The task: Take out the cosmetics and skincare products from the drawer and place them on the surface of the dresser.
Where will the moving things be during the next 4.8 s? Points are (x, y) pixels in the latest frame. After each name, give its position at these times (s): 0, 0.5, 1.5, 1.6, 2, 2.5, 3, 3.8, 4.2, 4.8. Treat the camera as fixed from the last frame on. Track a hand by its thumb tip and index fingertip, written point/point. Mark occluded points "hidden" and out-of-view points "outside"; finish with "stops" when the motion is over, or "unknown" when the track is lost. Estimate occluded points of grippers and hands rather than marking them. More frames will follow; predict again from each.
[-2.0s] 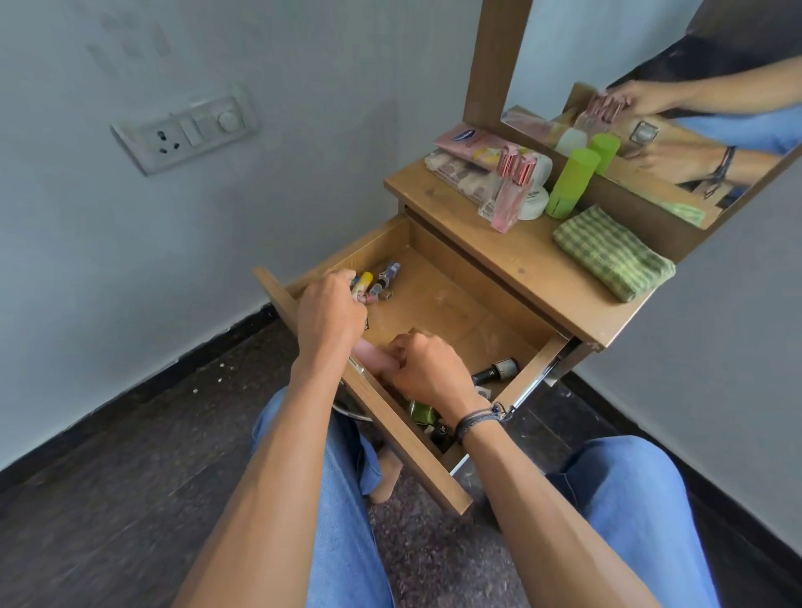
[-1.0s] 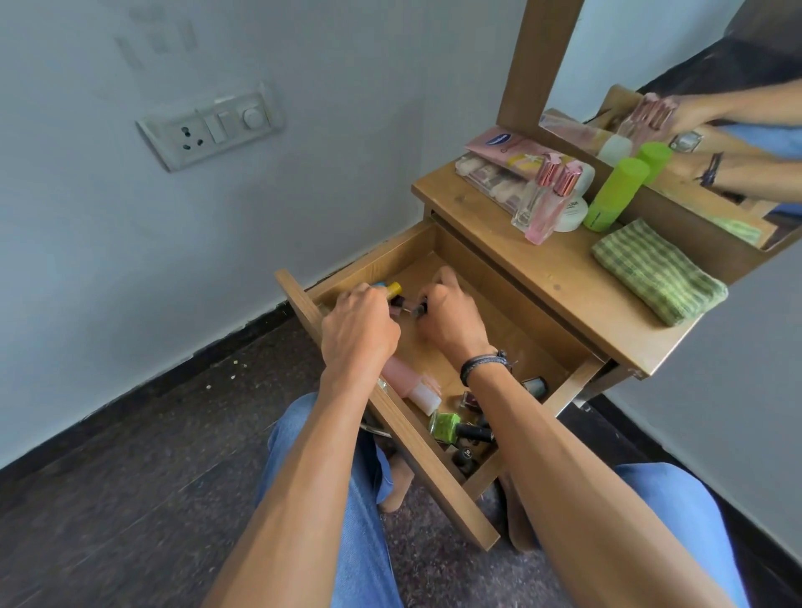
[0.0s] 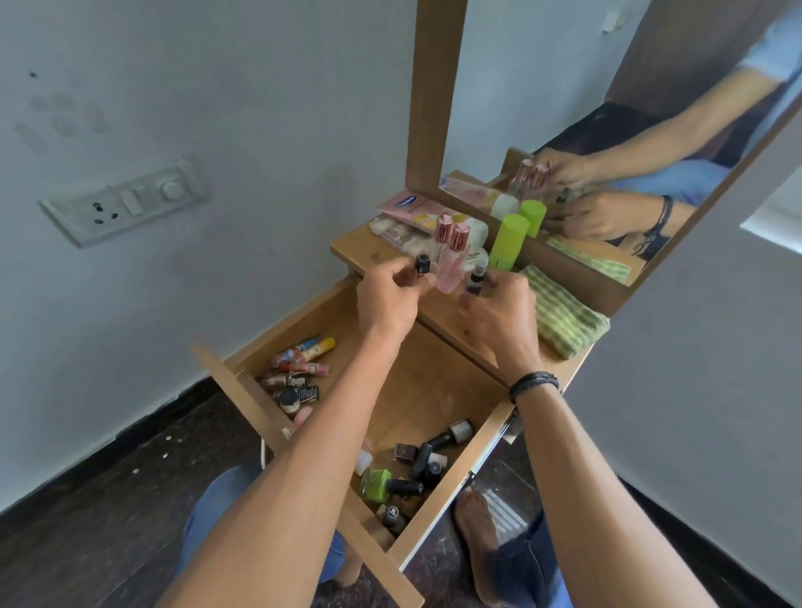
yellow lip balm: (316, 350) (316, 350) hidden hidden hidden (336, 371) (381, 357) (404, 342) (406, 361) (412, 353)
blue lip balm: (298, 349) (298, 349) (308, 346) (309, 346) (312, 345) (329, 355) (356, 349) (355, 341) (360, 342) (350, 347)
red lip balm: (307, 369) (307, 369) hidden hidden hidden hidden (352, 368) (364, 353) (369, 355) (379, 361)
left hand: (435, 275)/(423, 267) (435, 288)/(421, 263) (282, 355)/(291, 341) (285, 357)/(289, 346) (293, 344)/(296, 340) (324, 372)/(312, 358) (338, 364)/(352, 347) (351, 361)/(353, 345) (353, 363)/(355, 345) (348, 358)/(346, 341)
right hand: (464, 299)/(462, 293) (463, 290)/(486, 261) (323, 373)/(311, 347) (322, 375)/(313, 352) (325, 376)/(323, 355) (342, 378)/(343, 372) (370, 366)/(375, 359) (405, 353)/(404, 345) (394, 361)/(402, 340) (388, 355)/(397, 352)

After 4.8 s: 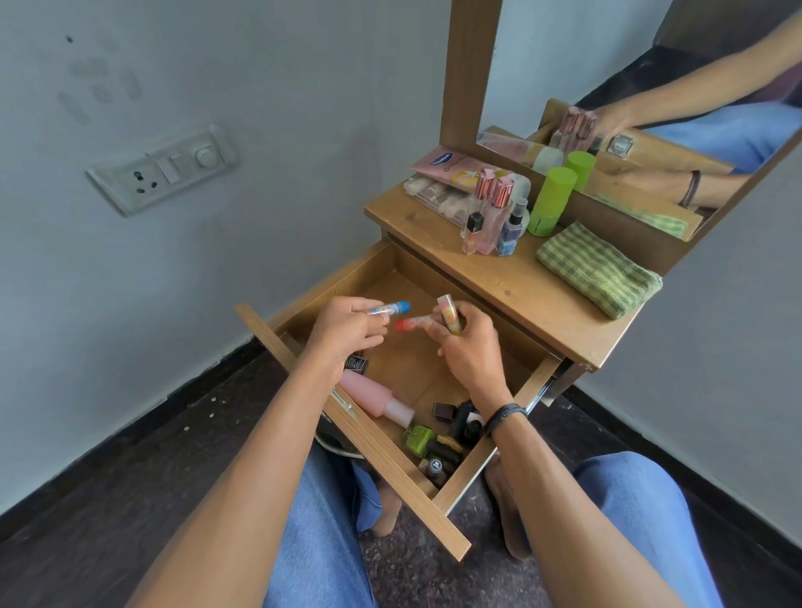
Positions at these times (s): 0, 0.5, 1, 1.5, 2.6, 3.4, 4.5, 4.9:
yellow lip balm: (450, 315) (432, 316) (441, 314) (434, 314) (512, 250) (531, 255) stops
blue lip balm: (388, 308) (396, 310) (406, 305) (387, 306) (477, 249) (497, 254) stops
red lip balm: (417, 322) (410, 327) (402, 330) (399, 317) (494, 250) (515, 255) stops
pink bottle with white cap: (375, 397) (375, 397) (375, 397) (375, 397) (375, 397) (375, 397) (390, 434) (393, 427)
grey nail polish with tall black cap: (495, 394) (495, 394) (495, 394) (495, 394) (495, 394) (495, 394) (474, 362) (465, 349)
left hand: (386, 320)/(383, 304) (407, 318)/(395, 307) (414, 319)/(415, 305) (399, 329)/(399, 309) (501, 262)/(492, 238) (508, 281)/(492, 248) (378, 405)/(412, 400) (385, 412)/(413, 401)
right hand: (426, 317)/(434, 314) (416, 322)/(424, 309) (420, 314)/(417, 307) (428, 311)/(424, 302) (501, 259)/(512, 237) (522, 278)/(529, 245) (495, 380)/(481, 375) (459, 355)/(462, 343)

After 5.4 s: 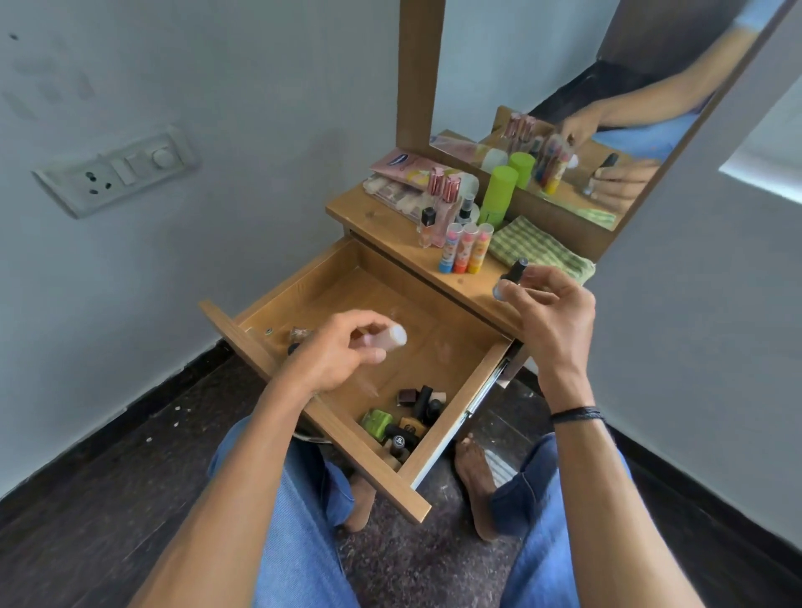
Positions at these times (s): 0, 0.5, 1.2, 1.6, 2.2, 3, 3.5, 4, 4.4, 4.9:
pink bottle with white cap: (378, 338) (489, 272) (502, 256) (484, 258) (384, 264) (383, 209) stops
grey nail polish with tall black cap: (510, 281) (515, 271) (515, 270) (515, 271) (503, 262) stops
nude nail polish with patterned black cap: (299, 336) (299, 336) (299, 336) (299, 336) (299, 336) hidden hidden hidden hidden (337, 344)
gold nail polish with patterned black cap: (320, 353) (320, 353) (320, 353) (320, 353) (320, 353) hidden hidden hidden hidden (337, 359)
left hand: (383, 356)/(397, 327) (493, 267)/(478, 234) (497, 269)/(486, 233) (481, 277)/(467, 246) (385, 273)/(365, 254) (370, 205)/(348, 187) (368, 199)/(353, 202) (336, 351)/(332, 315) (323, 367)/(326, 329) (327, 369)/(334, 350)
right hand: (499, 282)/(516, 272) (500, 293)/(531, 260) (501, 293)/(532, 260) (501, 291)/(530, 261) (498, 278)/(515, 255) (506, 293)/(519, 273) (504, 292)/(515, 272) (391, 334)/(387, 336) (380, 355)/(376, 349) (380, 352)/(378, 348)

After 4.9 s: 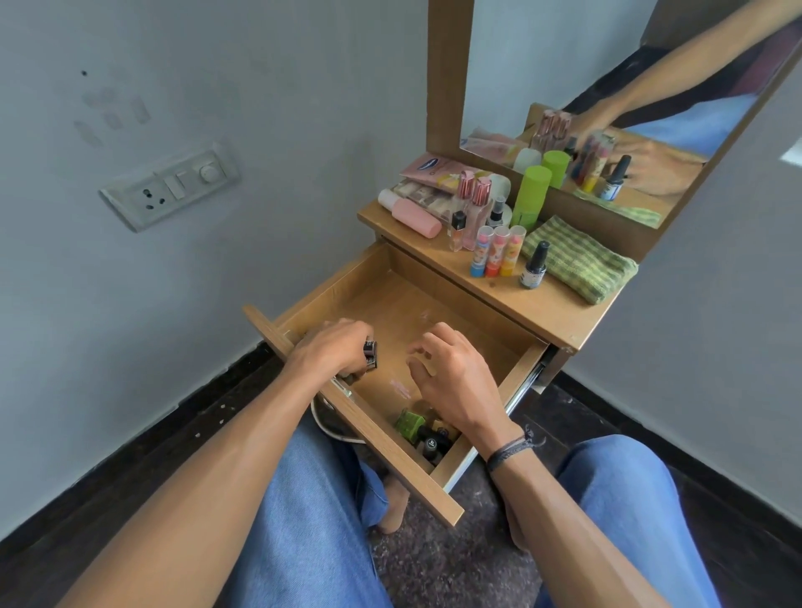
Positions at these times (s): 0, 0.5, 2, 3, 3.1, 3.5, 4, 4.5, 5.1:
pink bottle with white cap: (411, 214) (411, 214) (398, 206) (383, 178) (393, 175) (404, 182) (399, 181) (425, 192) (425, 192)
nude nail polish with patterned black cap: (370, 347) (381, 331) (358, 298) (350, 297) (350, 297) (352, 297) (352, 295) (347, 294) (387, 319)
gold nail polish with patterned black cap: (370, 362) (391, 345) (369, 288) (356, 285) (355, 284) (358, 283) (360, 282) (357, 282) (402, 312)
left hand: (360, 372)/(366, 353) (393, 359)/(385, 341) (382, 298)/(380, 289) (371, 296)/(365, 284) (371, 296)/(365, 283) (373, 296)/(368, 286) (370, 295)/(368, 284) (374, 302)/(371, 294) (404, 346)/(406, 325)
right hand: (411, 356)/(409, 352) (418, 355)/(416, 337) (416, 234)/(403, 219) (391, 183)/(392, 161) (396, 174)/(404, 154) (418, 172)/(421, 161) (407, 174)/(409, 148) (372, 255)/(377, 244) (391, 333)/(389, 300)

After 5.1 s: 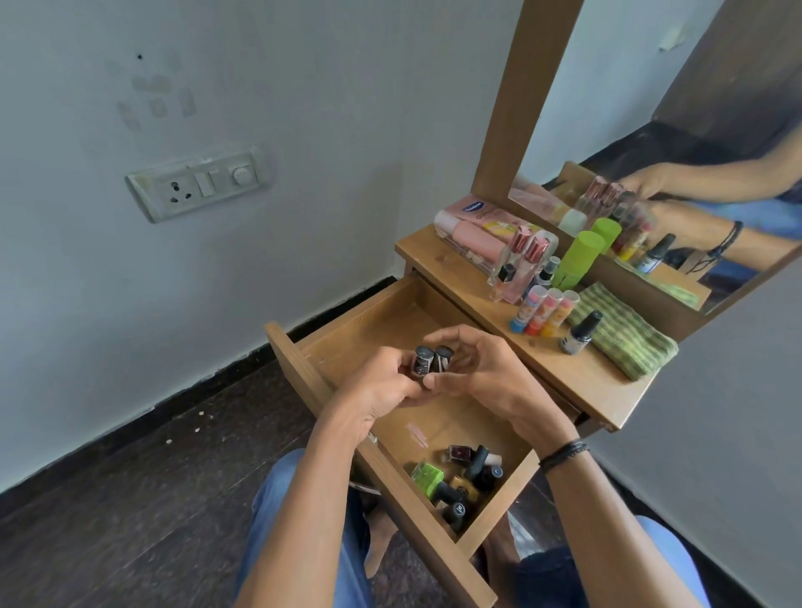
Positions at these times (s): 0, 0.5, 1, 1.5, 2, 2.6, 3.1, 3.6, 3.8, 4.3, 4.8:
nude nail polish with patterned black cap: (421, 364) (433, 357) (485, 353) (598, 357) stops
gold nail polish with patterned black cap: (441, 361) (453, 356) (507, 358) (620, 363) (620, 368) (613, 361) stops
clear bottle with round black cap: hidden hidden hidden (370, 413) (370, 413) hidden hidden (556, 349) (569, 345) (582, 345) (575, 348)
left hand: (435, 396)/(438, 372) (442, 389)/(436, 364) (476, 384)/(473, 355) (574, 422)/(575, 368) (581, 438)/(581, 379) (408, 417)/(393, 379) (368, 397)/(373, 395) (559, 358)/(555, 330) (572, 355)/(566, 326) (569, 367)/(564, 332) (460, 429)/(464, 416)
right hand: (427, 381)/(427, 345) (431, 366)/(427, 345) (482, 360)/(484, 335) (599, 365)/(601, 339) (602, 369)/(618, 330) (587, 384)/(638, 334) (589, 381)/(639, 342) (591, 382)/(638, 345) (590, 381)/(635, 345) (592, 380)/(631, 347) (620, 389)/(638, 370)

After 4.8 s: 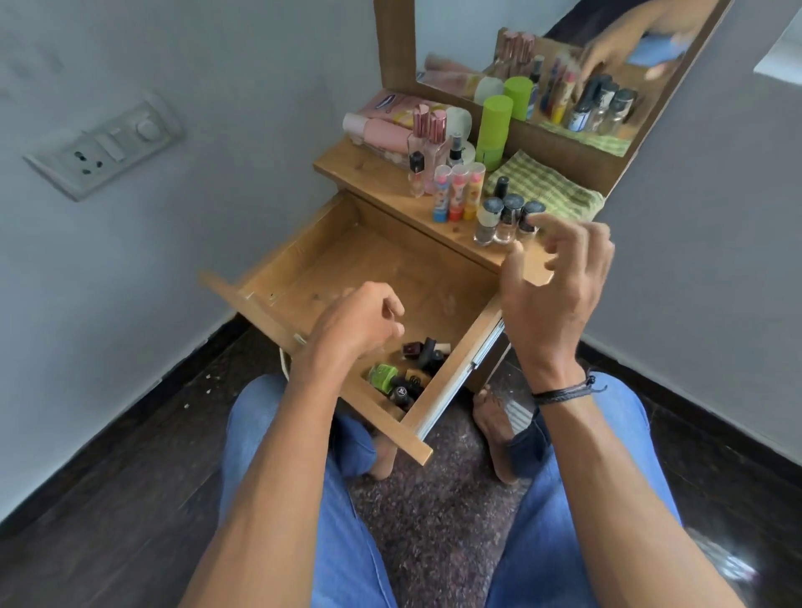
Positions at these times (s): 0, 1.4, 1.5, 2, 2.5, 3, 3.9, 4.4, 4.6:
green nail polish: (385, 377) (376, 310) (377, 294) (387, 297) (403, 314) (394, 302) (354, 277) (314, 262) (293, 255)
amber nail polish with black cap: (417, 379) (417, 379) (411, 367) (424, 292) (416, 296) (410, 293) (366, 269) (323, 250) (303, 241)
dark red nail polish with black cap: hidden hidden hidden (429, 314) (430, 322) (426, 311) (388, 283) (346, 258) (323, 247)
maroon nail polish with pale cap: (415, 350) (415, 350) (415, 350) (415, 350) (415, 350) (415, 350) (415, 350) (401, 315) (376, 243)
left hand: (400, 326)/(403, 313) (382, 309)/(388, 302) (380, 295)/(387, 285) (399, 295)/(409, 293) (429, 321)/(428, 293) (422, 306)/(430, 295) (383, 268)/(370, 255) (338, 246)/(326, 244) (316, 236)/(309, 235)
right hand: (526, 247)/(536, 223) (427, 350)/(407, 354) (428, 346)/(406, 346) (430, 297)/(423, 282) (431, 309)/(409, 290) (419, 297)/(415, 258) (420, 331)/(416, 315) (402, 322)/(399, 310) (378, 239)/(379, 235)

